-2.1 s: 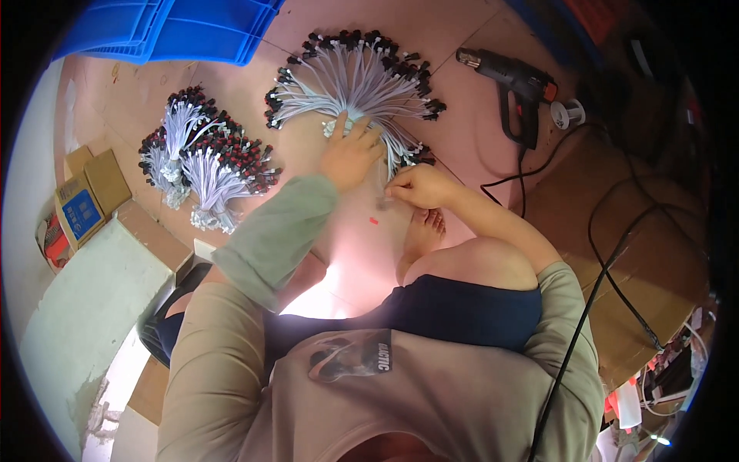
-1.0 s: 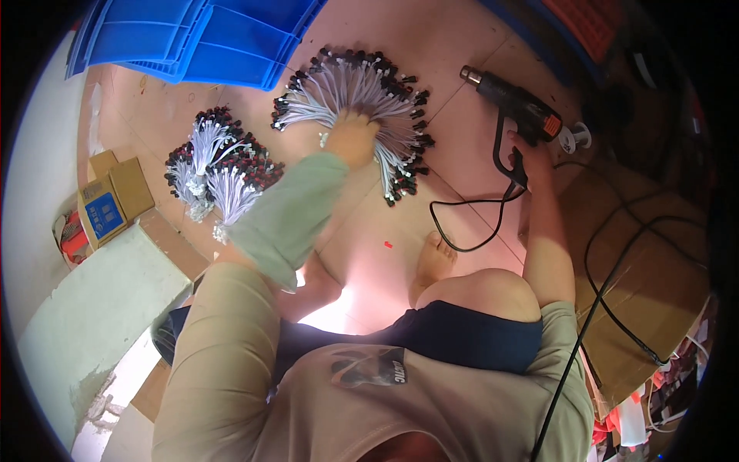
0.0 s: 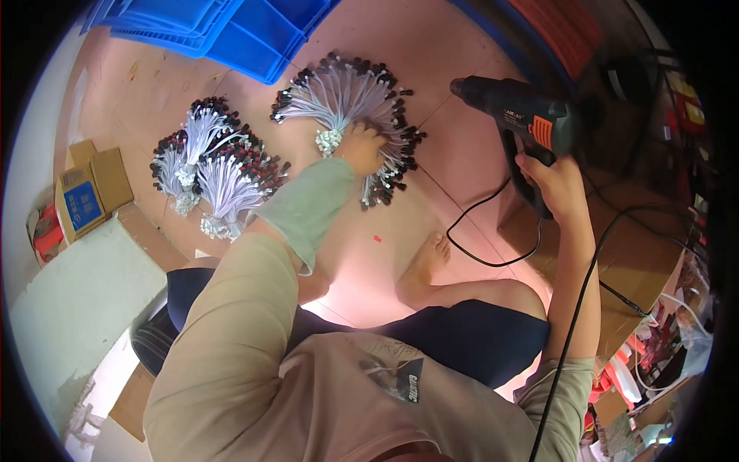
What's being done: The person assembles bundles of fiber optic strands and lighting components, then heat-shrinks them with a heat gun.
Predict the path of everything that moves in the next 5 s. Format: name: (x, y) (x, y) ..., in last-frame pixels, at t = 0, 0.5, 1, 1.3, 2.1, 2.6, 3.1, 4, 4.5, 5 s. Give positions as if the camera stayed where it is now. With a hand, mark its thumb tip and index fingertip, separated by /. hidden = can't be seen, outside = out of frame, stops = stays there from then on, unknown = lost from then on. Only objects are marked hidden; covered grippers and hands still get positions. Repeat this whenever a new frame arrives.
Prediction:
black and orange heat gun: (522, 112) (444, 65) (380, 55) (366, 57) (345, 66) (317, 68) (290, 67) (286, 77) (283, 90) (274, 94)
left hand: (377, 158)/(377, 140) (363, 167)/(368, 138) (409, 282)/(416, 256) (408, 275)/(408, 258) (399, 270)/(402, 258) (402, 270)/(410, 259) (404, 268)/(412, 251) (404, 274)/(408, 264) (412, 274)/(410, 269) (412, 276)/(414, 269)
right hand: (520, 161)/(524, 153) (454, 110)/(462, 103) (395, 88)/(404, 83) (384, 91)/(396, 85) (368, 96)/(381, 81) (347, 96)/(360, 83) (322, 91)/(333, 80) (320, 100)/(334, 90) (318, 113)/(334, 93) (313, 114)/(325, 99)

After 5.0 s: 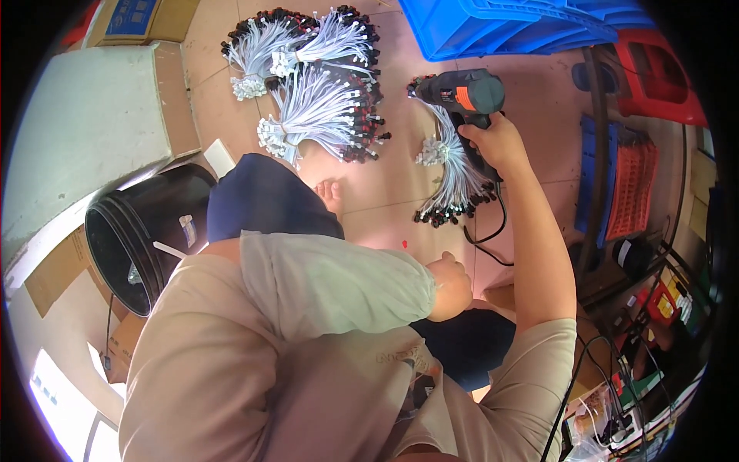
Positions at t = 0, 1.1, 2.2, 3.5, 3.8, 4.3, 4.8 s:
black and orange heat gun: (465, 95) (488, 100) (512, 127) (523, 132) (517, 130) (522, 123) (532, 132)
right hand: (464, 130)/(475, 125) (482, 130)/(487, 127) (493, 149)/(500, 149) (508, 155)/(516, 154) (501, 153)/(508, 154) (504, 146)/(512, 146) (519, 158)/(525, 155)

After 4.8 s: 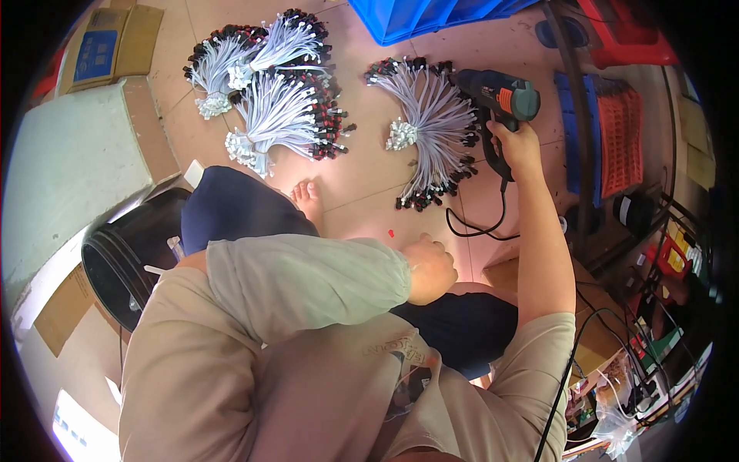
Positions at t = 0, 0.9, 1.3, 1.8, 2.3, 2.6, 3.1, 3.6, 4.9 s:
black and orange heat gun: (500, 96) (502, 95) (510, 114) (502, 109) (517, 125) (518, 133) (512, 120) (511, 117) (515, 148)
left hand: (433, 283)/(438, 277) (432, 280)/(445, 263) (428, 282)/(435, 275) (426, 283)/(434, 275) (427, 283)/(434, 276) (428, 283)/(434, 276) (423, 280)/(436, 267) (425, 280)/(436, 268) (433, 284)/(443, 265)
right hand: (490, 124)/(497, 121) (496, 124)/(503, 121) (506, 143)/(513, 140) (499, 138)/(511, 135) (514, 155)/(519, 151) (514, 161)/(519, 158) (505, 149)/(512, 148) (504, 145)/(511, 141) (511, 177)/(519, 173)

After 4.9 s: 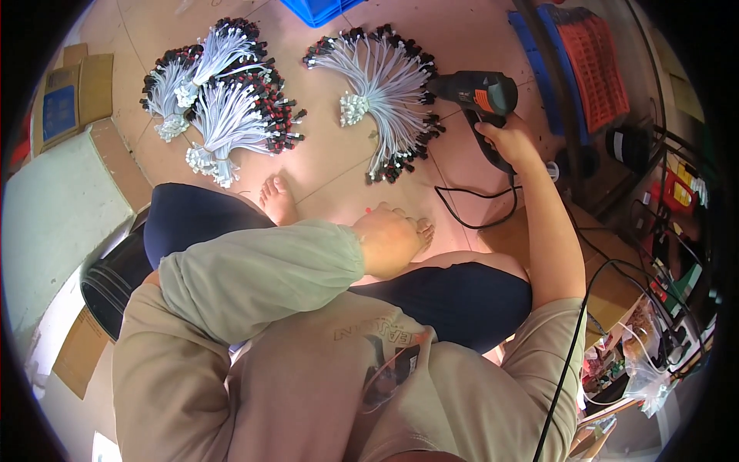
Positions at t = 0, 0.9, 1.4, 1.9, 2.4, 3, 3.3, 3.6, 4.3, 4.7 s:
black and orange heat gun: (477, 95) (473, 101) (472, 103) (474, 121) (476, 122) (484, 100) (486, 103) (481, 128) (476, 140) (467, 142)
left hand: (414, 255)/(423, 233) (410, 252)/(423, 234) (410, 250)/(424, 233) (414, 250)/(423, 234) (403, 261)/(427, 233) (398, 260)/(422, 234) (397, 259)/(427, 229) (399, 257)/(434, 228) (398, 260)/(421, 238) (395, 268)/(427, 232)
right hand: (479, 126)/(488, 120) (480, 133)/(487, 129) (479, 136)/(486, 131) (483, 156)/(491, 144) (483, 157)/(491, 146) (483, 130)/(492, 124) (487, 134)/(494, 130) (489, 163)/(496, 151) (483, 173)/(490, 170) (474, 178)/(482, 166)

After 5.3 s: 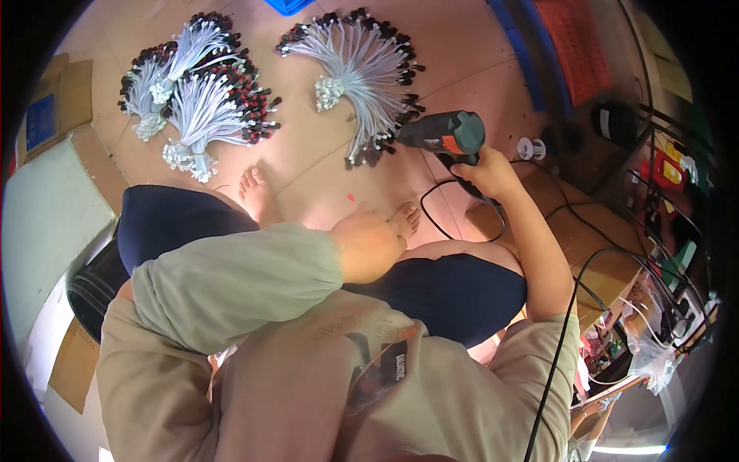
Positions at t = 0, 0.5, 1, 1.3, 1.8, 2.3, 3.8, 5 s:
black and orange heat gun: (445, 136) (440, 133) (432, 136) (432, 142) (429, 142) (421, 155) (401, 154) (422, 155)
left hand: (380, 254)/(390, 241) (373, 278)/(378, 267) (375, 275)/(378, 265) (374, 275)/(377, 265) (372, 274)/(376, 264) (373, 276)/(377, 262) (368, 275)/(373, 259) (363, 268)/(366, 253)
right hand: (455, 170)/(465, 157) (450, 167)/(456, 156) (445, 168)/(453, 155) (446, 176)/(453, 162) (443, 173)/(449, 162) (438, 186)/(442, 170) (422, 183)/(429, 169) (440, 186)/(445, 170)

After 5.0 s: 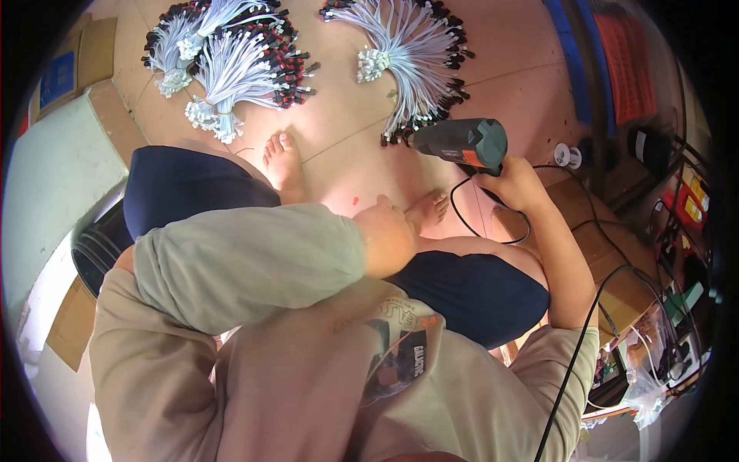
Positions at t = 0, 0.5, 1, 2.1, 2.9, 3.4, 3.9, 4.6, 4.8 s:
black and orange heat gun: (464, 144) (491, 132) (488, 124) (486, 123) (524, 118) (521, 119) (519, 116) (525, 93) (508, 60)
left hand: (389, 253)/(394, 238) (382, 94)/(367, 80) (372, 58)/(344, 50) (380, 53)/(358, 52) (384, 53)/(374, 59) (387, 55)/(376, 57) stops
right hand: (479, 180)/(485, 164) (500, 171)/(507, 160) (494, 163)/(495, 155) (487, 159)/(487, 156) (517, 147)/(517, 144) (514, 150)/(515, 145) (513, 150)/(515, 144) (516, 123)/(518, 119) (504, 96)/(508, 88)

